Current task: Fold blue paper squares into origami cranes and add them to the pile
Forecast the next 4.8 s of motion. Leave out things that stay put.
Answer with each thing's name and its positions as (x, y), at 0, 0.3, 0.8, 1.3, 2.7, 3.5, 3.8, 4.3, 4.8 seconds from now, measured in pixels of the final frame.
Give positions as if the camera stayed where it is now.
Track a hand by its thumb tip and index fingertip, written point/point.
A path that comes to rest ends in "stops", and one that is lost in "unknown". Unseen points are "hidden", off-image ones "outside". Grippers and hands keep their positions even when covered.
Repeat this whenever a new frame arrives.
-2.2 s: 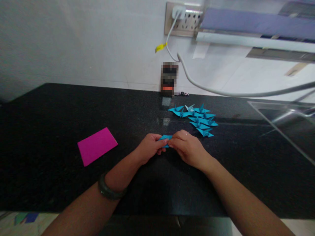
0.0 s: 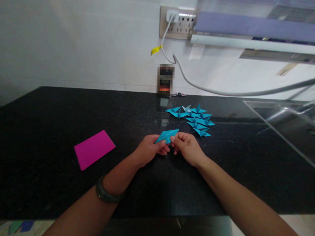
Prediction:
blue folded origami paper: (167, 136) (167, 136) (167, 140) (169, 140) (170, 147) (169, 144) (169, 145) (169, 147) (169, 144)
left hand: (169, 142)/(167, 147) (168, 140)/(165, 145) (172, 149)/(168, 130) (169, 140)/(169, 141) (171, 144)/(169, 145) (170, 144)/(168, 143) (168, 142)/(168, 143) (167, 143)/(168, 144) (171, 143)/(169, 143)
right hand: (170, 137)/(174, 146) (171, 135)/(172, 139) (172, 136)/(172, 134) (170, 141)/(170, 141) (174, 145)/(169, 146) (171, 142)/(171, 143) (170, 142)/(170, 143) (171, 142)/(171, 145) (170, 140)/(169, 141)

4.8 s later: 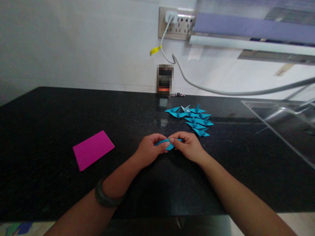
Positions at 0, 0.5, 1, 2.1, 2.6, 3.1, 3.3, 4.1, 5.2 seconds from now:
blue folded origami paper: (169, 144) (167, 139) (165, 142) (170, 140) (168, 140) (166, 140) (166, 141) (164, 133) (165, 134)
left hand: (170, 143)/(168, 143) (166, 138)/(164, 139) (168, 141)/(166, 140) (168, 145)/(170, 145) (167, 142)/(166, 143) (166, 142)/(167, 138) (168, 143)/(169, 142) (166, 138)/(158, 128) (165, 137)/(166, 138)
right hand: (169, 140)/(168, 141) (170, 146)/(166, 146) (169, 144)/(167, 147) (170, 140)/(170, 134) (171, 143)/(168, 140) (171, 141)/(168, 142) (170, 142)/(168, 144) (171, 137)/(168, 139) (171, 138)/(170, 138)

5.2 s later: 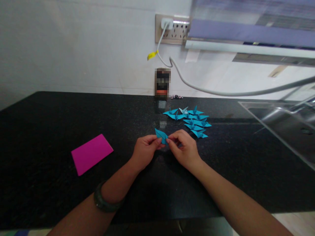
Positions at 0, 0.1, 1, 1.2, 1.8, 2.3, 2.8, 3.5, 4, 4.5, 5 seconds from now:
blue folded origami paper: (163, 136) (163, 136) (162, 135) (162, 135) (163, 139) (167, 139) (169, 140) (170, 138) (168, 141) (164, 140) (163, 143)
left hand: (164, 140)/(164, 140) (164, 141)/(165, 140) (167, 142)/(168, 144) (167, 142)/(169, 145) (163, 145)/(165, 148) (163, 142)/(165, 142) (164, 144)/(168, 145) (164, 145)/(165, 145) (167, 145)/(166, 143) (165, 144)/(165, 142) (167, 143)/(164, 146)
right hand: (169, 140)/(169, 141) (169, 141)/(170, 143) (168, 141)/(164, 141) (167, 142)/(164, 141) (167, 143)/(163, 142) (170, 141)/(169, 143) (170, 144)/(170, 140) (169, 141)/(168, 141) (167, 142)/(168, 142) (165, 143)/(166, 144) (163, 146)/(167, 149)

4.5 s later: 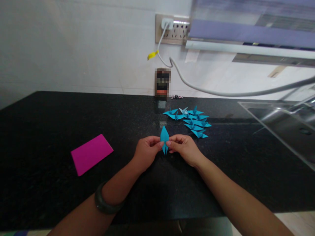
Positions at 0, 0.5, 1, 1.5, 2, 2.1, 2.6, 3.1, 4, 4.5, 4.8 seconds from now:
blue folded origami paper: (164, 140) (163, 143) (160, 142) (151, 134) (158, 139) (158, 139) (166, 149) (169, 148) (167, 145) (167, 140) (166, 138)
left hand: (166, 144)/(166, 142) (167, 143)/(164, 146) (166, 142)/(163, 144) (157, 133)/(152, 136) (164, 140)/(160, 143) (163, 139)/(159, 143) (171, 148)/(170, 152) (171, 150)/(172, 154) (171, 148)/(169, 153) (168, 144)/(165, 145) (167, 141)/(165, 141)
right hand: (166, 143)/(166, 144) (163, 146)/(167, 149) (163, 148)/(165, 152) (162, 150)/(165, 151) (160, 148)/(161, 154) (160, 149)/(162, 155) (166, 145)/(167, 142) (163, 148)/(167, 149) (177, 128)/(175, 134) (170, 137)/(171, 141) (168, 139)/(170, 139)

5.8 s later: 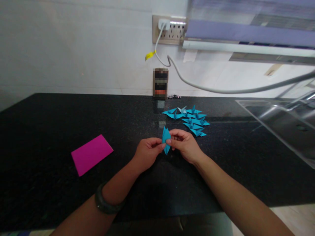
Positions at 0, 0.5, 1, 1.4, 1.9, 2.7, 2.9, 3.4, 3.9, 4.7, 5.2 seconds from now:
blue folded origami paper: (166, 140) (166, 141) (164, 140) (167, 141) (164, 140) (163, 139) (164, 141) (166, 134) (164, 138) (167, 148) (165, 146)
left hand: (167, 145)/(168, 147) (167, 146)/(168, 145) (166, 142)/(166, 143) (166, 142)/(168, 144) (165, 139)/(164, 141) (164, 141)/(162, 145) (165, 143)/(163, 146) (166, 143)/(168, 139) (166, 140)/(166, 140) (165, 144)/(163, 141) (166, 140)/(166, 141)
right hand: (166, 142)/(166, 137) (166, 143)/(166, 141) (167, 147)/(160, 144) (170, 147)/(162, 145) (165, 141)/(166, 135) (164, 141)/(167, 146) (164, 141)/(167, 145) (167, 139)/(169, 143) (164, 140)/(166, 138) (168, 143)/(168, 142) (169, 141)/(165, 139)

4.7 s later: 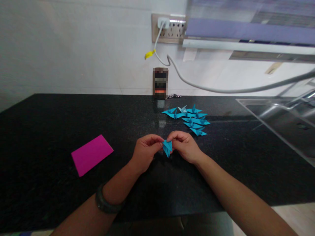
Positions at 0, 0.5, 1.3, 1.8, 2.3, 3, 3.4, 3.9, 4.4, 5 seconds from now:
blue folded origami paper: (167, 147) (165, 146) (164, 143) (164, 139) (166, 139) (163, 139) (165, 140) stops
left hand: (165, 143)/(163, 141) (166, 140)/(166, 141) (164, 141)/(163, 142) (168, 143)/(168, 144) (168, 148)/(166, 152) (164, 138)/(164, 146) (164, 140)/(165, 145) (163, 142)/(164, 142) stops

